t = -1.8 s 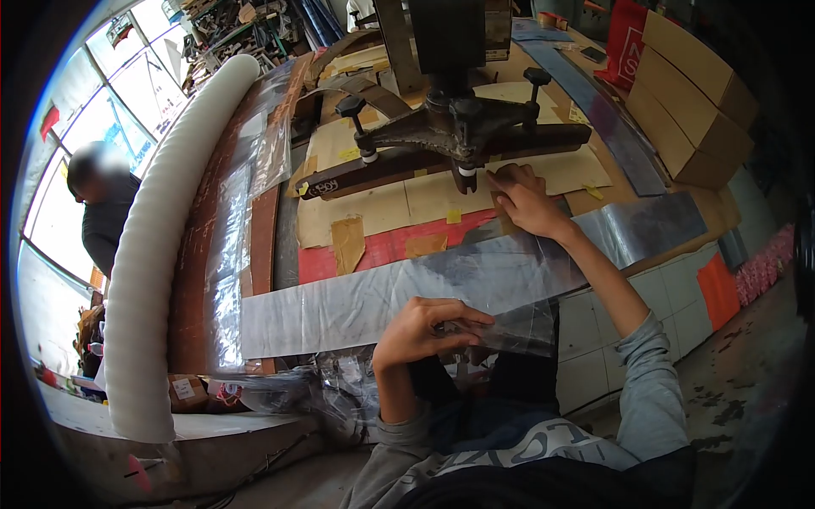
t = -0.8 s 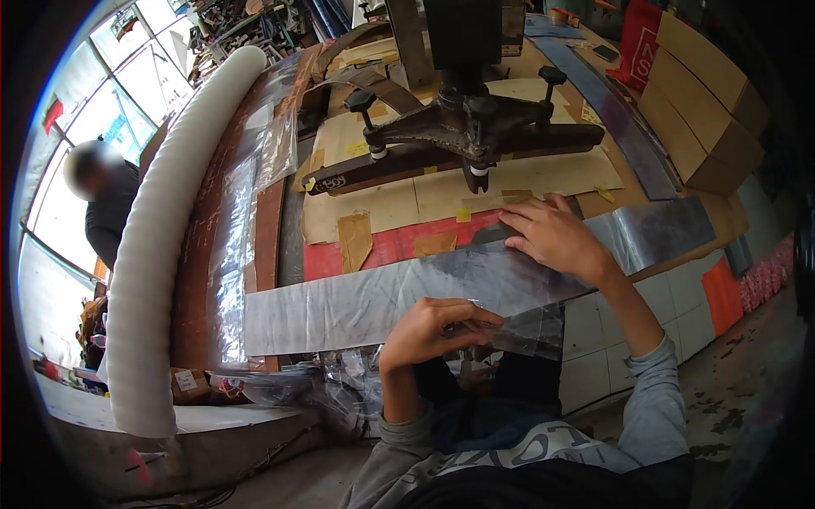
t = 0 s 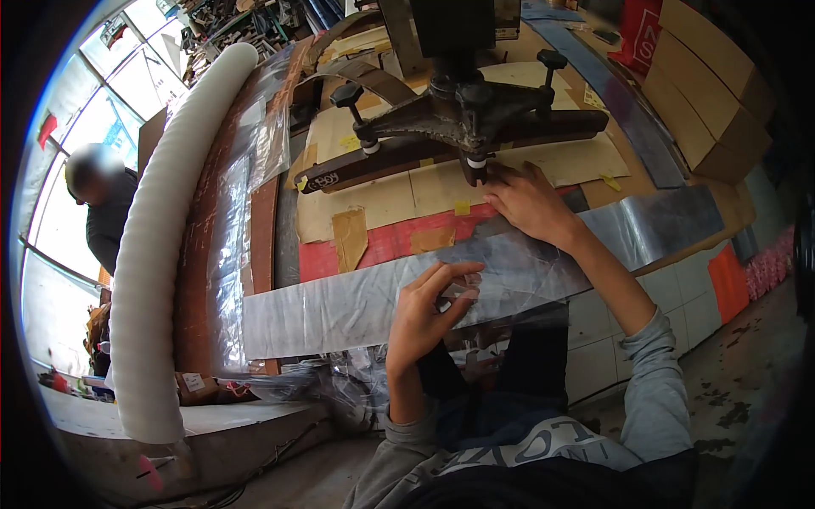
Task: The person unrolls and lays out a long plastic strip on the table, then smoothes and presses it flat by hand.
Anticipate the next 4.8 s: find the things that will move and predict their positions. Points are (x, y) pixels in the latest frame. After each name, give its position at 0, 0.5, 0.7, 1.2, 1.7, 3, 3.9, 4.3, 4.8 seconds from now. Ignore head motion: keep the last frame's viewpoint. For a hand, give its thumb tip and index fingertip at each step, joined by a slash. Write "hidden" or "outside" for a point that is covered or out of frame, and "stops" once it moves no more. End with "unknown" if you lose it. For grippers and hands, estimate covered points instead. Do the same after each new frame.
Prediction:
left hand: (471, 297)/(476, 268) (472, 298)/(478, 270) (472, 297)/(477, 268) (473, 293)/(474, 266) (469, 285)/(466, 259) (468, 282)/(464, 256) (469, 284)/(463, 264) stops

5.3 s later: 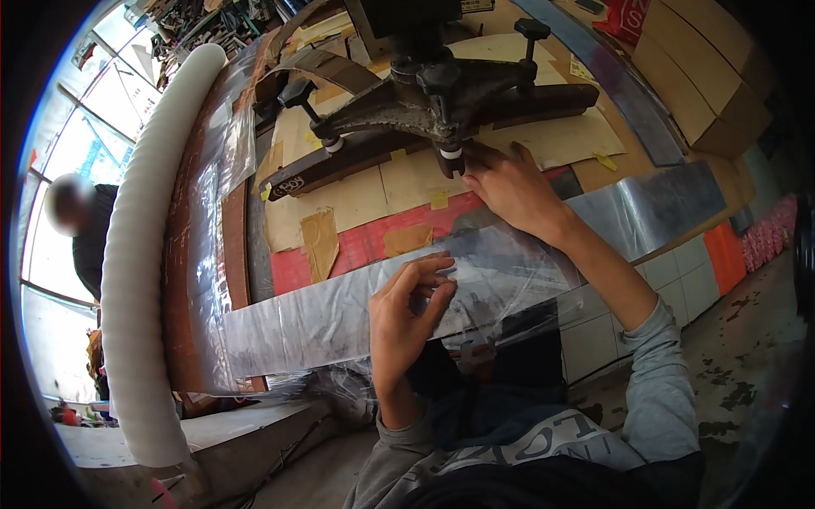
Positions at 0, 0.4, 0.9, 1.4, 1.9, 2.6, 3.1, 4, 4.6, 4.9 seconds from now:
clear plastic sheet: (500, 258) (500, 259) (501, 260) (477, 264) (478, 264) (478, 264) (479, 270) (509, 268) (505, 257) (512, 271)
left hand: (452, 288)/(444, 265) (451, 288)/(444, 265) (450, 288)/(445, 266) (451, 287)/(447, 266) (450, 288)/(452, 270) (451, 287)/(453, 270) (460, 288)/(428, 235) (460, 268)/(458, 242) (459, 285)/(461, 265) (477, 325)/(483, 308)
right hand: (470, 180)/(464, 157) (470, 179)/(464, 156) (471, 179)/(476, 166) (497, 269)/(491, 237) (498, 266)/(491, 246) (498, 264)/(494, 247) (499, 289)/(491, 270) (585, 219)/(554, 219) (523, 186)/(509, 162) (520, 184)/(507, 157)

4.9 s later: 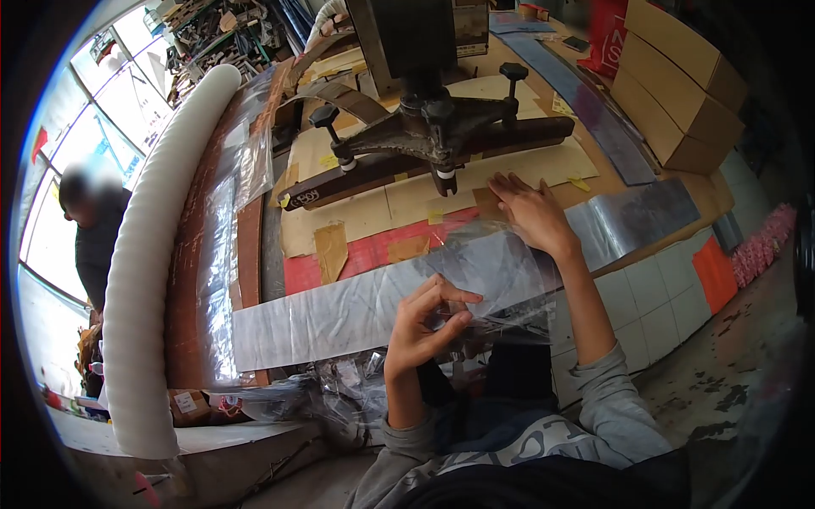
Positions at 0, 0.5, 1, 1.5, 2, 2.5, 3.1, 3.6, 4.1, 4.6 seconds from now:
clear plastic sheet: (497, 274) (502, 301) (490, 326) (475, 322) (476, 314) (506, 287) (497, 295) (482, 283) stops
left hand: (467, 314)/(471, 298) (478, 354)/(482, 339) (476, 372)/(472, 358) (472, 359)/(420, 307) (467, 354)/(428, 301) (487, 296)/(466, 287) (504, 364)/(485, 361) (473, 273)/(457, 238) (474, 266)/(447, 237) (474, 250)/(447, 221)
right hand: (504, 204)/(494, 181) (506, 222)/(490, 203) (522, 332)/(494, 310) (520, 333)/(494, 315) (499, 325)/(480, 305) (539, 213)/(529, 184) (512, 234)/(503, 212) (492, 204)/(491, 196) (463, 251)/(482, 218) (461, 240)/(471, 202)

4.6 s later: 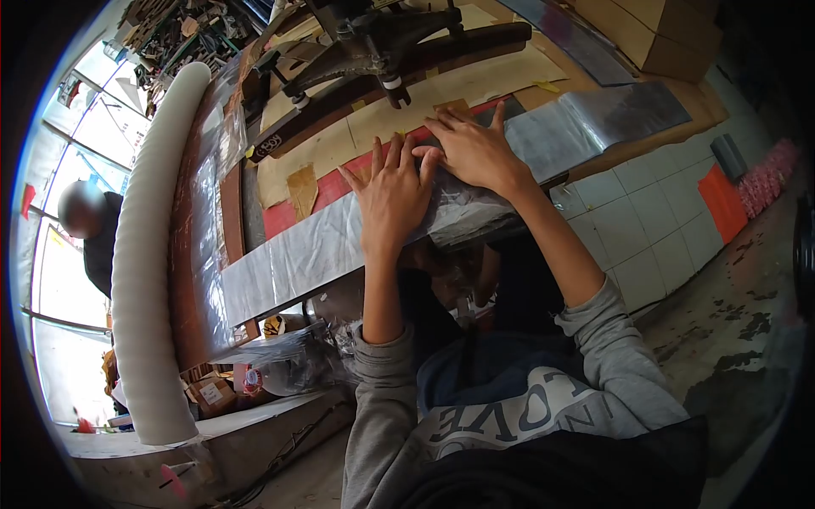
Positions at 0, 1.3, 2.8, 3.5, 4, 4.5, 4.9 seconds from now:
clear plastic sheet: (458, 197) (456, 192) (441, 183) (442, 182) (442, 184) (445, 179) (441, 167)
left hand: (435, 155)/(407, 136) (432, 162)/(403, 137) (424, 167)/(403, 138) (426, 170)/(405, 140) unknown
right hand: (425, 153)/(431, 116) (414, 153)/(426, 118) (427, 137)/(432, 132) (427, 137)/(432, 130) (427, 138)/(432, 131) (431, 130)/(433, 123) (440, 119)/(437, 118)

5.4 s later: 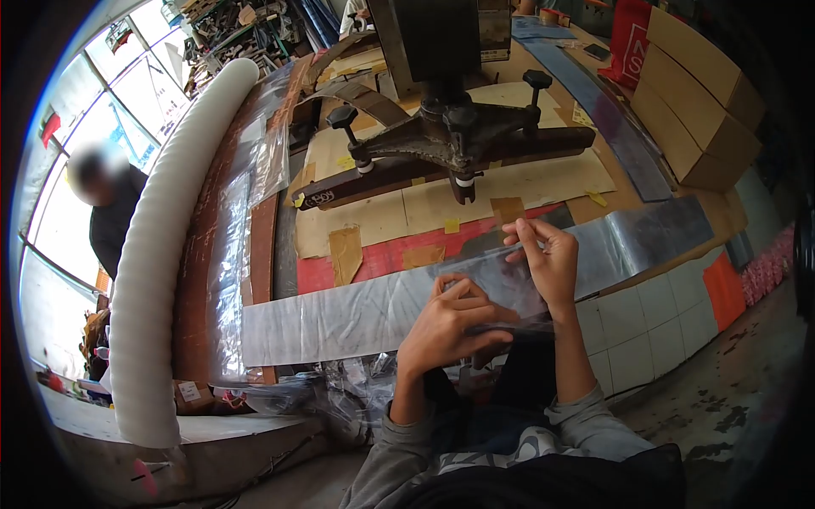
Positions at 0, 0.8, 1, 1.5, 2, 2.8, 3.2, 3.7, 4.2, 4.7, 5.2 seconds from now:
left hand: (503, 338)/(510, 310) (498, 298)/(489, 268) (498, 297)/(488, 268) (484, 281)/(470, 256) (478, 271)/(459, 247) (471, 263)/(457, 239) (470, 263)/(456, 239) (469, 259)/(456, 235) stops
right hand: (518, 219)/(507, 227) (497, 208)/(494, 194) (506, 210)/(497, 204) (488, 226)/(483, 197) (483, 217)/(481, 201) (481, 213)/(477, 198) (483, 225)/(481, 207) (481, 226)/(481, 206) (481, 223)/(482, 203) (478, 222)/(480, 199) (480, 214)/(480, 195)

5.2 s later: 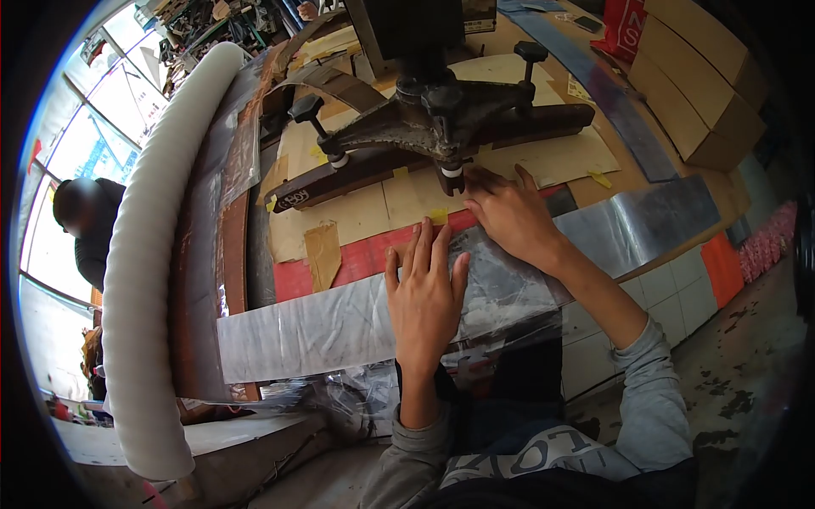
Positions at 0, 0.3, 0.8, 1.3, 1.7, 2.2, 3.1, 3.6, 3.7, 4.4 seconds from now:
left hand: (461, 255)/(444, 226) (464, 258)/(447, 226) (450, 263)/(434, 227) (435, 256)/(428, 222) (450, 255)/(442, 216) stops
right hand: (470, 203)/(469, 180) (469, 200)/(468, 179) (462, 206)/(470, 188) (453, 214)/(466, 181) stops

